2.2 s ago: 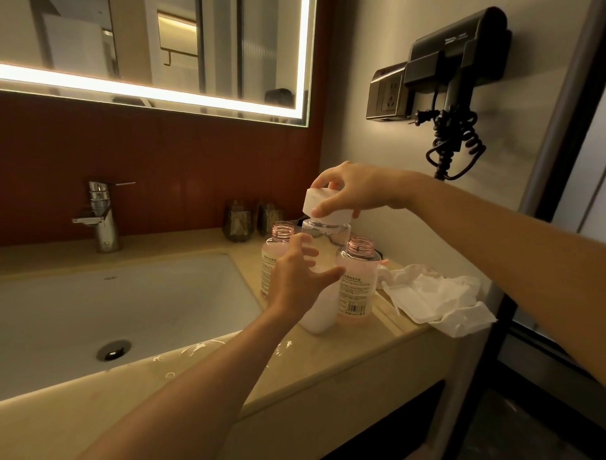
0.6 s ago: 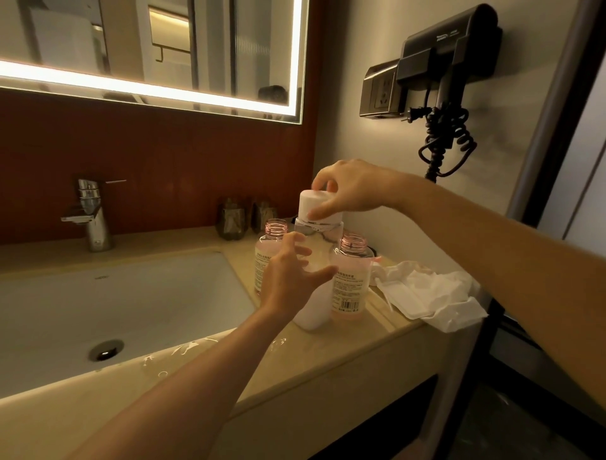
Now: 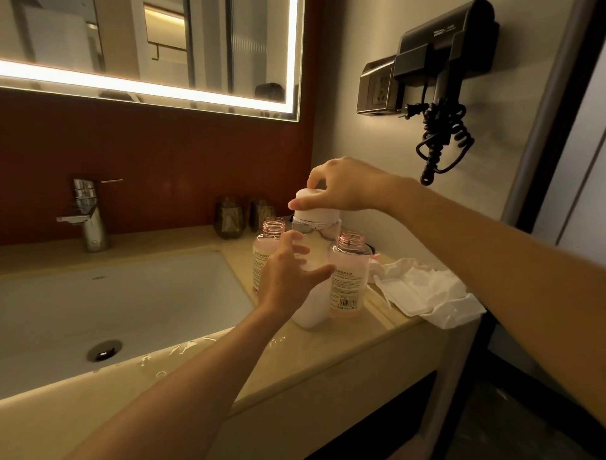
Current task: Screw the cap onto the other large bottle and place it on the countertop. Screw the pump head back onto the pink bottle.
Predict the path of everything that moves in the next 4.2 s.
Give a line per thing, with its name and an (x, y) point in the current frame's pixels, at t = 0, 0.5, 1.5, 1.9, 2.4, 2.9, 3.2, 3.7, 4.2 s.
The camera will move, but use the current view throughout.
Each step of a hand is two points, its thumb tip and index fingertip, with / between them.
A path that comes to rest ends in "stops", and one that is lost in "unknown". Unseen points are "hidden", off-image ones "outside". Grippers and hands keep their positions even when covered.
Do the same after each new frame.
pink soap bottle: (347, 277) (347, 277) (347, 277) (347, 277) (347, 277) (358, 273) (361, 275) (363, 276) (358, 284)
pink and white pump head: hidden hidden hidden hidden hidden (406, 196) (404, 178) (403, 170) (374, 225)
left hand: (336, 263)/(303, 232) (335, 263)/(302, 232) (338, 264)/(294, 215) (346, 258)/(318, 222) (366, 259)/(348, 224) (386, 259)/(351, 233) (389, 263)/(355, 239) (394, 267)/(358, 245) (391, 273)/(352, 248)
right hand: (289, 199)/(306, 190) (298, 209)/(296, 187) (384, 237)/(391, 257) (367, 254)/(380, 264) (368, 276)/(370, 275) (398, 193)/(403, 204) (398, 179)/(408, 179) (398, 177)/(410, 168) (367, 239)/(375, 221)

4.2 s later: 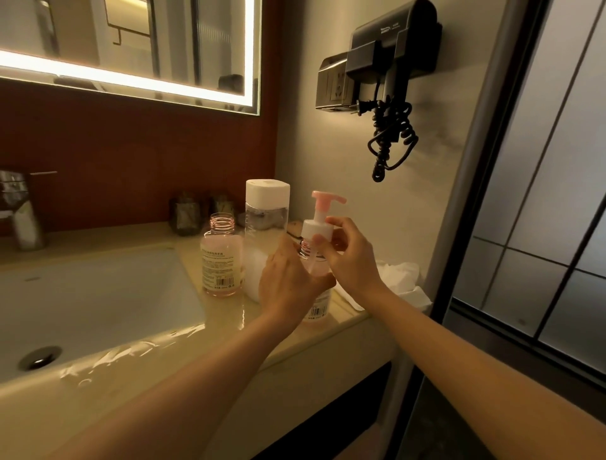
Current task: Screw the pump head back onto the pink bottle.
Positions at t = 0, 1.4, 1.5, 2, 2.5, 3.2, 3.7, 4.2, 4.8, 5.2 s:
pink soap bottle: (313, 280) (246, 297) (245, 296) (245, 297) (244, 297) (241, 298) (241, 298) (239, 298) stops
pink and white pump head: (320, 220) (235, 235) stops
left hand: (337, 268)/(300, 244) (253, 315)/(211, 274) stops
right hand: (313, 234)/(323, 217) (216, 248)/(227, 233) (211, 248)/(231, 232) (205, 251)/(234, 225) (206, 252)/(231, 221) (207, 249)/(236, 231) (202, 252)/(229, 226) (202, 258)/(218, 225) (200, 261)/(223, 232) (201, 249)/(217, 231)

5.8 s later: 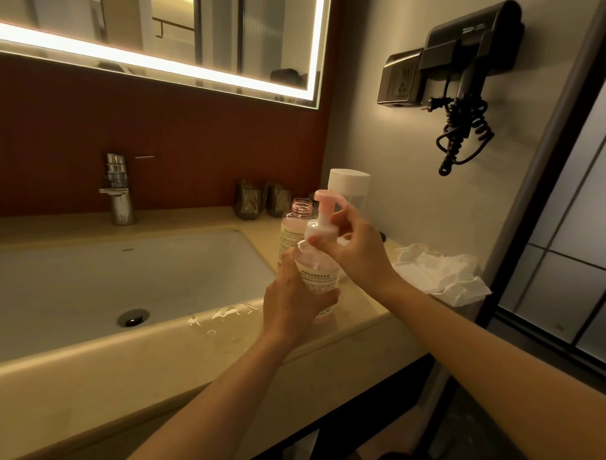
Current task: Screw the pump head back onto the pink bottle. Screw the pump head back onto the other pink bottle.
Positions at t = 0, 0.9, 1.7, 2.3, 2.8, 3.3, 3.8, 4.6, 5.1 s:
pink soap bottle: (317, 275) (317, 276) (333, 266) stops
pink and white pump head: (324, 218) (324, 218) (341, 209) stops
pink soap bottle: (294, 233) (294, 233) (294, 233) (290, 240) (297, 274) (299, 275) stops
pink and white pump head: hidden hidden (363, 250) (377, 245) (371, 214) (379, 125) (306, 206) (305, 220) (304, 220)
left hand: (340, 289)/(300, 251) (340, 288)/(303, 248) (302, 235)/(271, 213) (308, 255)/(284, 227) (316, 294)/(288, 257) (320, 297)/(289, 258) stops
right hand: (307, 234)/(324, 213) (305, 230)/(321, 214) (356, 240)/(367, 236) (370, 241)/(376, 242) (368, 205)/(372, 210) (363, 126)/(387, 127) (293, 219)/(313, 203) (303, 224)/(303, 213) (285, 228)/(301, 215)

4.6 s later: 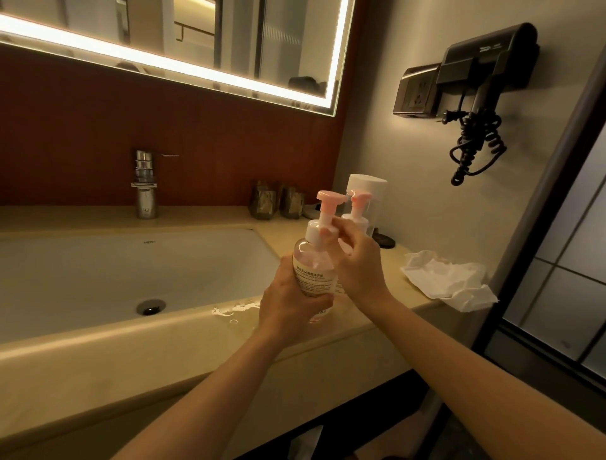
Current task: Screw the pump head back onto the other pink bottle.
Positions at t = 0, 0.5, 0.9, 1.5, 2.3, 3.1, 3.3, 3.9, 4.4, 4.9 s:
right hand: (324, 224)/(324, 214) (307, 227)/(321, 216) (312, 232)/(315, 210) (314, 232)/(319, 216) (302, 228)/(324, 207) (299, 233)/(329, 219) (309, 227)/(318, 207) (308, 230)/(310, 216) (301, 229)/(312, 212) (301, 231)/(319, 211)

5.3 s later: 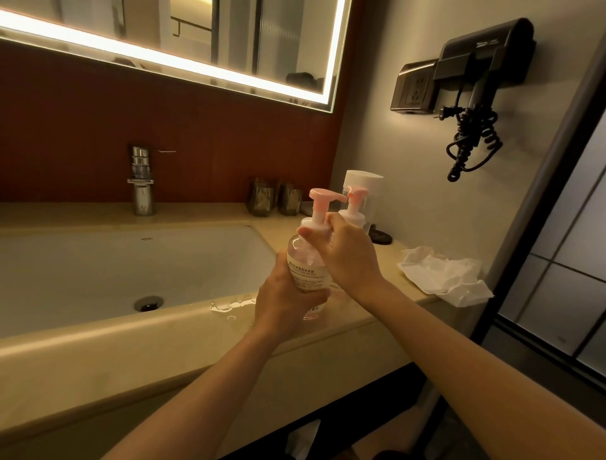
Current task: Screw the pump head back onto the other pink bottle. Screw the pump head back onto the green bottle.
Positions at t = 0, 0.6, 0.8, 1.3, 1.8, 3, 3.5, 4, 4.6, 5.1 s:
pink soap bottle: (350, 256) (360, 253) (366, 246) (370, 238) (354, 240) hidden hidden hidden hidden hidden
pink and white pump head: (353, 210) (361, 208) (365, 204) (372, 198) (358, 197) hidden hidden hidden hidden hidden
pink soap bottle: (310, 272) (332, 264) (339, 255) (346, 247) (330, 254) hidden hidden hidden hidden hidden
pink and white pump head: (318, 217) (339, 215) (346, 210) (353, 205) (339, 205) hidden hidden hidden hidden hidden
left hand: (332, 288)/(300, 251) (343, 284)/(318, 249) (349, 276)/(323, 243) (354, 267)/(315, 220) (136, 224)/(89, 193) outside outside outside outside outside
right hand: (299, 225)/(317, 214) (363, 237)/(352, 232) (366, 234)/(356, 225) (366, 218)/(368, 210) (182, 186)/(187, 182) outside outside outside outside outside

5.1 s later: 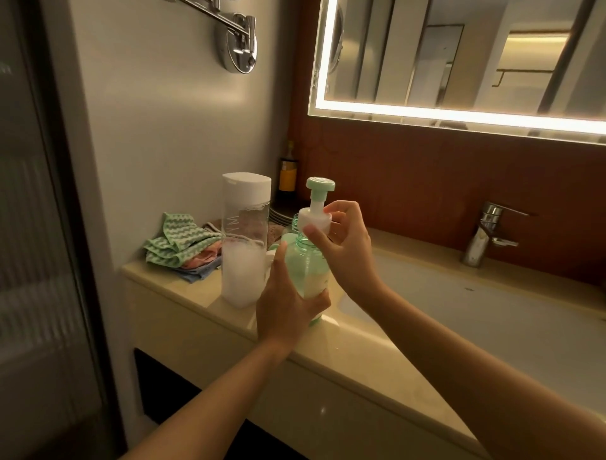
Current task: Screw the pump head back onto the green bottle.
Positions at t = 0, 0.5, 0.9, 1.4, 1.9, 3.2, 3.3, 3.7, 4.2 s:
green and white pump head: (316, 210) (314, 225) (313, 224) (313, 224) (313, 225) stops
right hand: (303, 224)/(324, 208) (298, 239)/(321, 215) (297, 234)/(315, 223) (302, 233)/(320, 222) (300, 229)/(317, 218) (294, 239)/(324, 226) (294, 238)/(316, 216) (297, 239)/(327, 227) (296, 237)/(325, 221)

